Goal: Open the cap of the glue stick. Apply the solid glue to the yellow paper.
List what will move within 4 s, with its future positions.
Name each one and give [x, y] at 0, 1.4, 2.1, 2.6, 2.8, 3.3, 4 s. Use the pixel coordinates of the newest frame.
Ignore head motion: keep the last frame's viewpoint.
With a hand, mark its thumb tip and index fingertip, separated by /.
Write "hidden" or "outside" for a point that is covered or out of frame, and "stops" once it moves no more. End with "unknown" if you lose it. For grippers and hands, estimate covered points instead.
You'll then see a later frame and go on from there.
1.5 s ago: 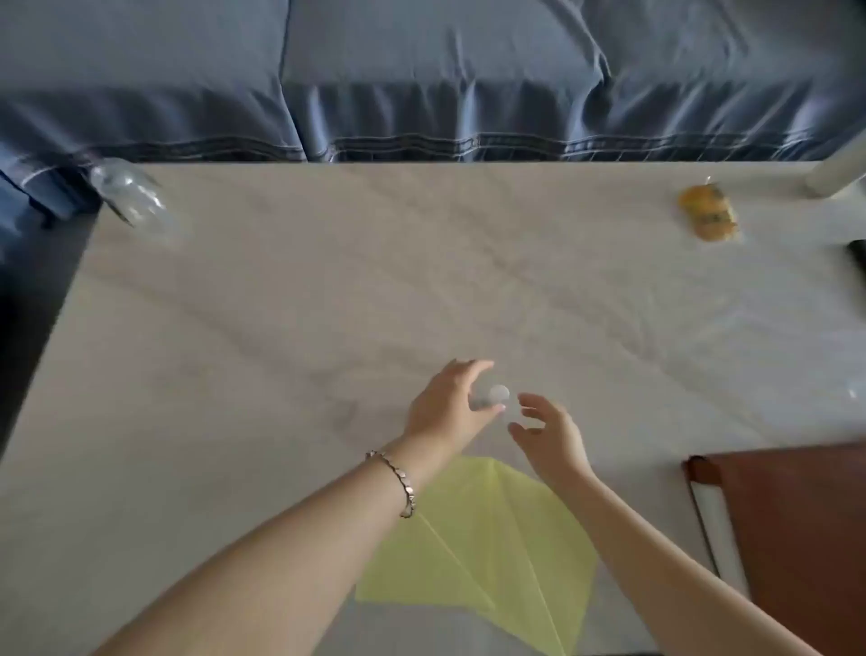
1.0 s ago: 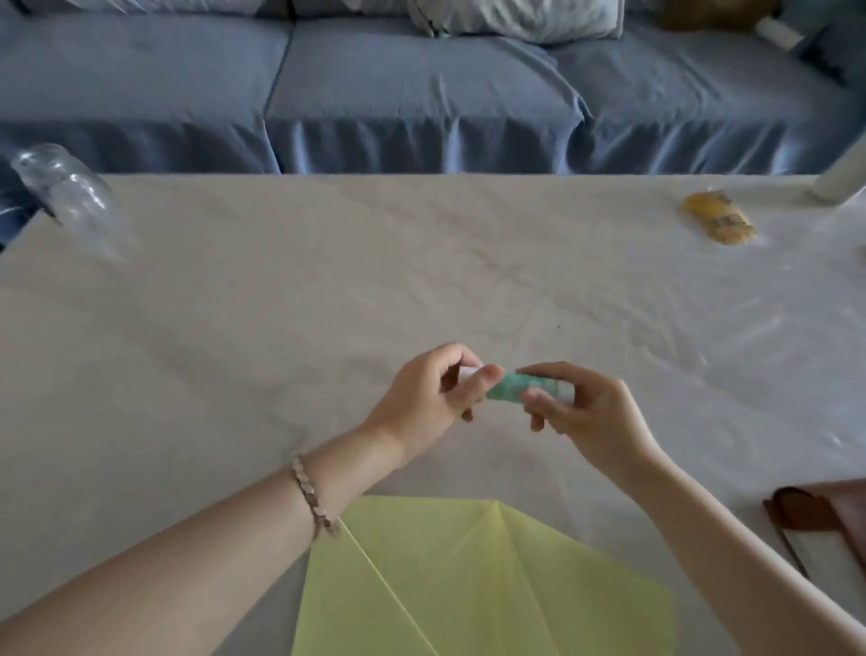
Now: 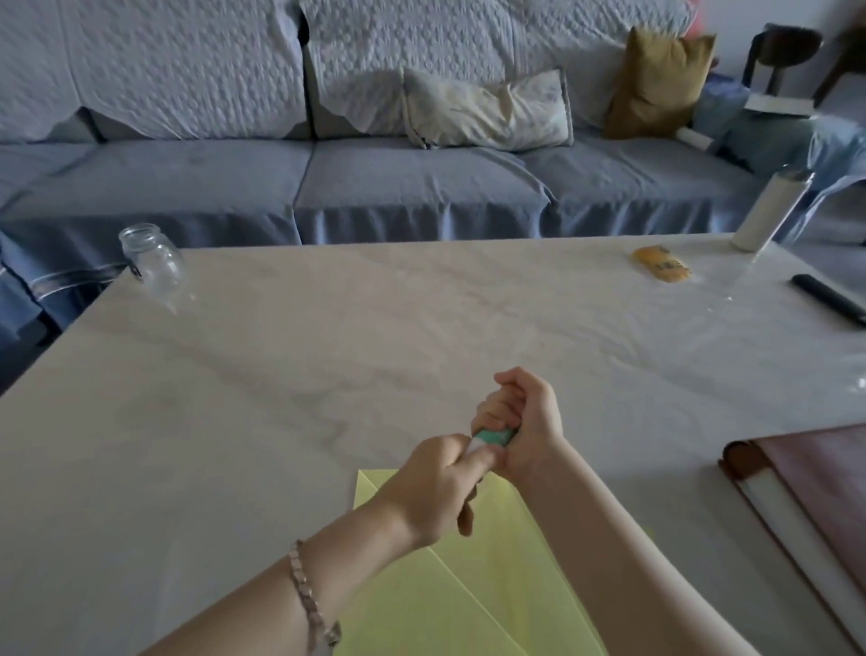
green and white glue stick: [495, 437] [582, 375] [523, 406] [501, 406] [493, 431] [498, 447] [502, 456]
small white glue cap: [474, 445] [356, 474] [335, 397] [332, 408] stops
left hand: [495, 441]/[471, 479] [362, 475]/[362, 495] [336, 397]/[332, 396] [440, 408]/[449, 417] [468, 440]/[501, 473] [491, 489]/[464, 471] [499, 492]/[472, 448]
right hand: [488, 382]/[528, 406] [566, 337]/[589, 345] [523, 388]/[518, 406] [515, 413]/[474, 402] [505, 432]/[468, 418] [490, 455]/[475, 445] [499, 456]/[476, 447]

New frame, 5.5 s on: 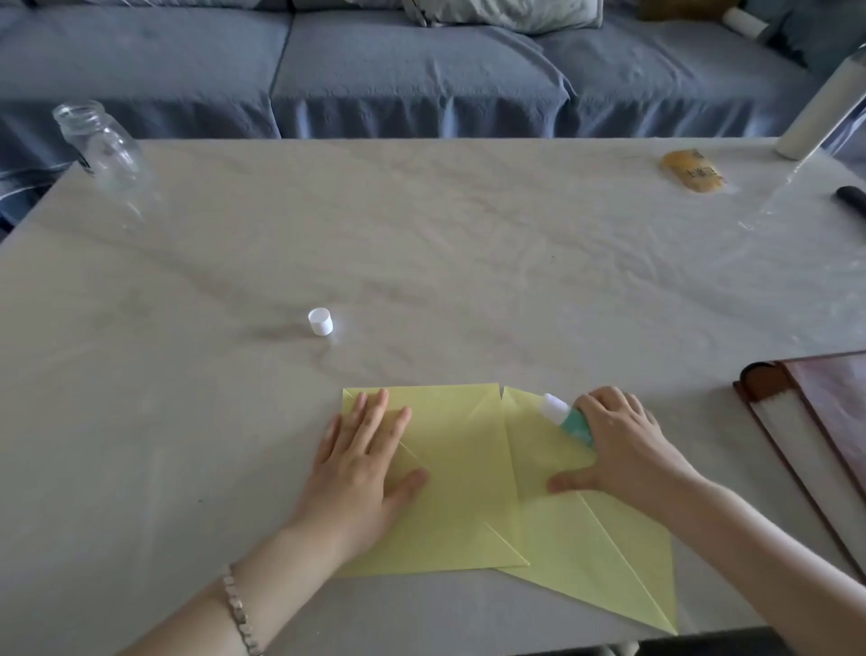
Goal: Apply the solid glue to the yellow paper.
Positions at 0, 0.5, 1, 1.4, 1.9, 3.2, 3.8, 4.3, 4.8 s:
green and white glue stick: [576, 423] [571, 399] [592, 382] [598, 362] [487, 394] [497, 398] [505, 413] [447, 414] [532, 411]
creased yellow paper square: [585, 498] [590, 501] [618, 476] [641, 447] [628, 439] stops
left hand: [421, 453]/[398, 417] [420, 453]/[398, 420] [422, 454]/[404, 425] [444, 525]/[444, 430] [444, 505]/[424, 448] [443, 522]/[440, 467] [438, 502]/[396, 436] [443, 505]/[392, 436] [440, 504]/[398, 404]
right hand: [540, 490]/[562, 414] [553, 462]/[565, 404] [600, 417]/[589, 387] [575, 375]/[598, 362] [470, 393]/[482, 389] [466, 412]/[474, 406] [472, 425]/[478, 410] [425, 430]/[435, 423] [507, 421]/[511, 407]

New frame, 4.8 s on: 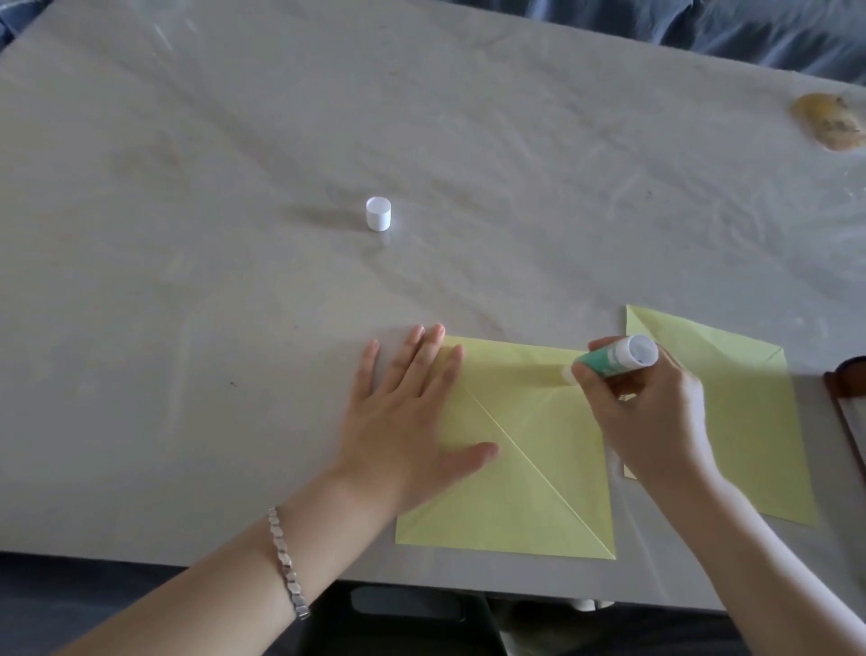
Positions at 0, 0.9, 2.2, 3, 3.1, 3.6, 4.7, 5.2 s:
green and white glue stick: [610, 360] [612, 385] [625, 353] [607, 393] [606, 413] [597, 371] [577, 352] [571, 414]
left hand: [498, 438]/[458, 324] [523, 469]/[522, 403] [522, 478]/[518, 426] [536, 490]/[526, 425] [539, 490]/[529, 422] [550, 435]/[527, 376] [540, 450]/[526, 326] [541, 459]/[526, 324]
right hand: [576, 366]/[586, 352] [576, 402]/[590, 385] [593, 371]/[601, 351] [573, 411]/[584, 392] [572, 427]/[582, 406] [565, 393]/[572, 374] [549, 369]/[555, 351] [540, 432]/[545, 408]

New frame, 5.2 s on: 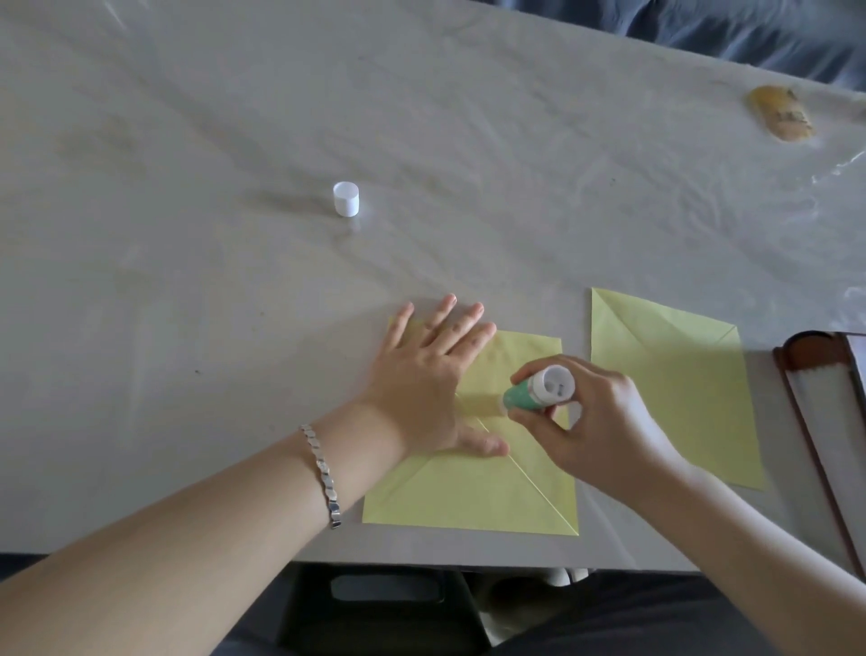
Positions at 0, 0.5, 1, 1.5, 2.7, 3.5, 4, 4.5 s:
green and white glue stick: [537, 391] [528, 387] [513, 322] [515, 385] [488, 399] [469, 413] [470, 308] [448, 386]
left hand: [511, 437]/[495, 307] [510, 437]/[495, 305] [475, 438]/[432, 291] [473, 438]/[426, 296] [455, 459]/[412, 317] [455, 460]/[410, 330] [444, 460]/[407, 318] [431, 460]/[396, 308]
right hand: [509, 410]/[513, 386] [503, 407]/[503, 383] [490, 346]/[493, 329] [487, 407]/[490, 383] [460, 420]/[462, 398] [443, 434]/[441, 409] [444, 330]/[447, 308] [423, 408]/[424, 387]

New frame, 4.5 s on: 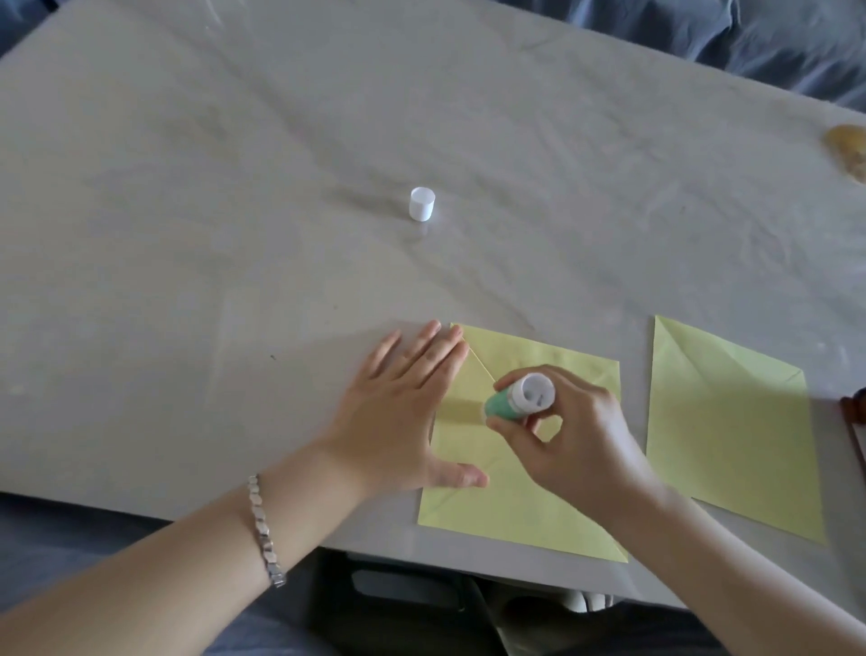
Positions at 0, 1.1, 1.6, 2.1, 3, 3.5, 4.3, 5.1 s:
green and white glue stick: [517, 399] [481, 297] [512, 316] [509, 317] [495, 317] [484, 354] [486, 371] [506, 387]
left hand: [494, 470]/[467, 316] [489, 477]/[447, 364] [490, 470]/[449, 357] [459, 410]/[465, 309] [456, 434]/[462, 305] [451, 440]/[461, 305] [443, 453]/[459, 304] [444, 450]/[461, 304]
right hand: [489, 418]/[492, 397] [455, 315]/[471, 303] [483, 331]/[497, 316] [479, 337]/[488, 316] [471, 335]/[481, 318] [457, 376]/[468, 357] [459, 389]/[463, 368] [477, 408]/[483, 386]

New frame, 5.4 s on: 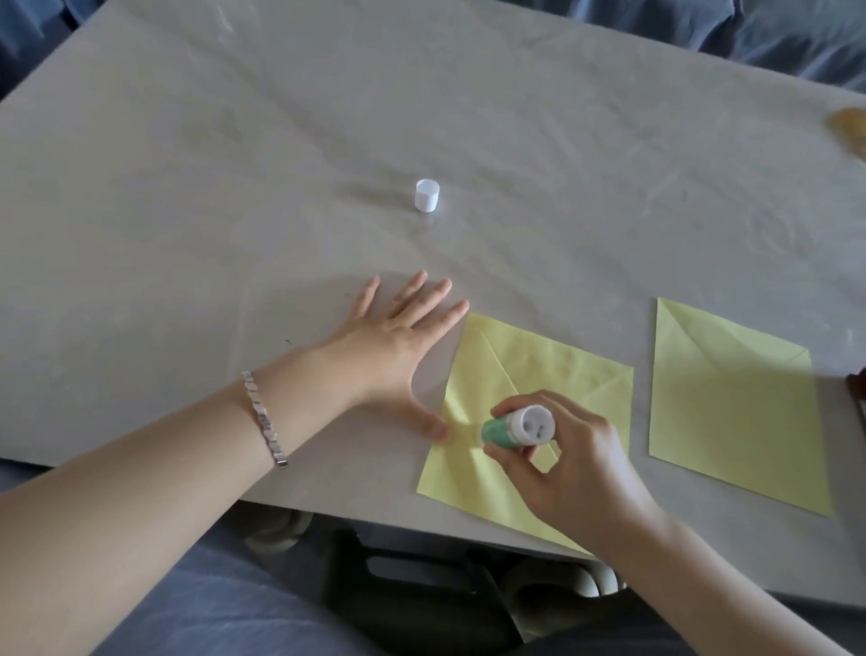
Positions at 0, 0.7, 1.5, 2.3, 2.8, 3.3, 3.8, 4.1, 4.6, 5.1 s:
green and white glue stick: [517, 429] [598, 358] [601, 374] [680, 376] [706, 339] [610, 328] [590, 311] [637, 310] [571, 314] [646, 317]
creased yellow paper square: [533, 425] [533, 425] [533, 425] [530, 412] [537, 387] [549, 411] stops
left hand: [454, 436]/[467, 294] [481, 463]/[472, 350] [454, 331]/[455, 306] [510, 304]/[506, 312] [446, 376]/[444, 398] [535, 378]/[525, 310] [510, 386]/[500, 344] [506, 386]/[493, 346] [510, 381]/[507, 319] [506, 384]/[494, 336]
right hand: [486, 445]/[490, 419] [547, 375]/[566, 356] [550, 389]/[565, 368] [626, 385]/[647, 365] [651, 349]/[669, 330] [572, 337]/[588, 321] [559, 324]/[575, 317] [604, 320]/[617, 311] [545, 325]/[562, 318] [606, 323]/[619, 309]

